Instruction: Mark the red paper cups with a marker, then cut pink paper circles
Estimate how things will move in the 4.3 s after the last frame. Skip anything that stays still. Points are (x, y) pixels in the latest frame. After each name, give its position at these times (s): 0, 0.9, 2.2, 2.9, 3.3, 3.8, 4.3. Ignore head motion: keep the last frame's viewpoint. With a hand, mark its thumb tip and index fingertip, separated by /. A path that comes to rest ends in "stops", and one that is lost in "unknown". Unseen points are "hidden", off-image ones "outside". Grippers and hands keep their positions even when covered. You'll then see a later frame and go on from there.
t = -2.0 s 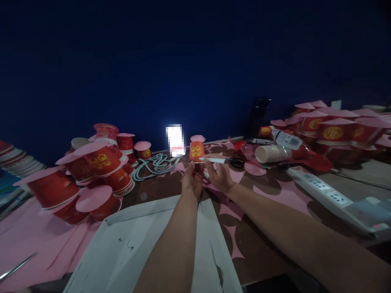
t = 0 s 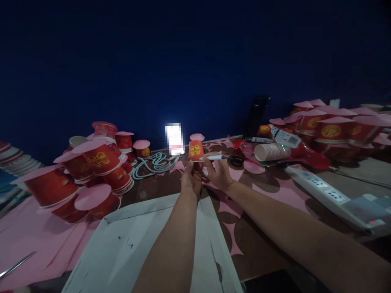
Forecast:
red paper cup with gold print: (196, 151) (197, 151) (196, 150) (204, 150) (208, 148) (205, 149) (211, 149)
white marker pen: (213, 158) (214, 156) (216, 156) (217, 153) (221, 151) (220, 149) hidden
left hand: (193, 162)/(193, 161) (193, 161)/(193, 161) (192, 161)/(192, 161) (204, 160)/(204, 159) (201, 161)/(202, 159) (200, 161)/(200, 160) (205, 161)/(205, 159)
right hand: (205, 160)/(204, 159) (208, 157)/(204, 156) (210, 156)/(206, 150) (209, 150)/(211, 148) (213, 148)/(210, 149) (215, 146)/(210, 148) (216, 145)/(210, 146)

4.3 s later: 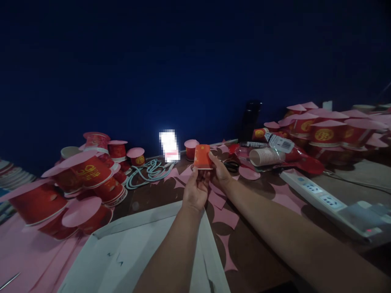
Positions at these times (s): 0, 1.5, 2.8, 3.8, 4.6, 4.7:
red paper cup with gold print: (203, 157) (204, 157) (191, 161) (192, 161) stops
white marker pen: hidden (216, 155) (213, 160) (209, 155) (207, 158) (207, 159)
right hand: (209, 153)/(203, 154) (209, 154)/(206, 152) (205, 158)/(208, 151) (202, 158)/(204, 147) stops

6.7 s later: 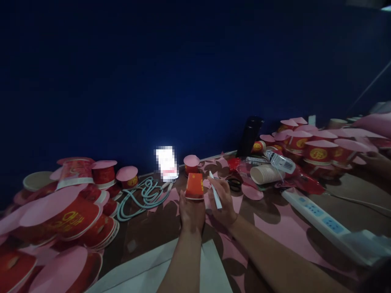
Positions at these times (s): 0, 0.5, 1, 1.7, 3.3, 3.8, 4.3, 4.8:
right hand: (210, 192)/(208, 178) (208, 193)/(207, 179) (209, 190)/(209, 177) (209, 193)/(205, 185) stops

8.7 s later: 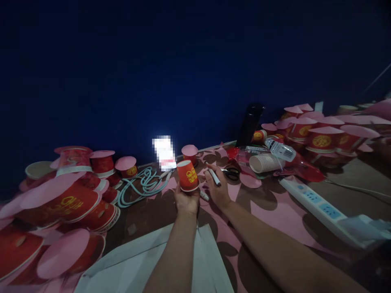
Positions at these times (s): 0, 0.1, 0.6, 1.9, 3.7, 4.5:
red paper cup with gold print: (188, 176) (190, 176) (208, 170) (202, 165) hidden (192, 172)
white marker pen: (214, 177) (213, 177) (220, 171) (216, 170) (208, 183) (209, 181)
left hand: (182, 180)/(183, 172) (184, 179)/(186, 172) (201, 178)/(203, 172) (196, 177)/(197, 174) unknown
right hand: (207, 173)/(207, 166) (206, 174)/(207, 165) (213, 168)/(216, 161) (210, 168)/(211, 161) (202, 183)/(196, 175) (203, 181)/(198, 173)

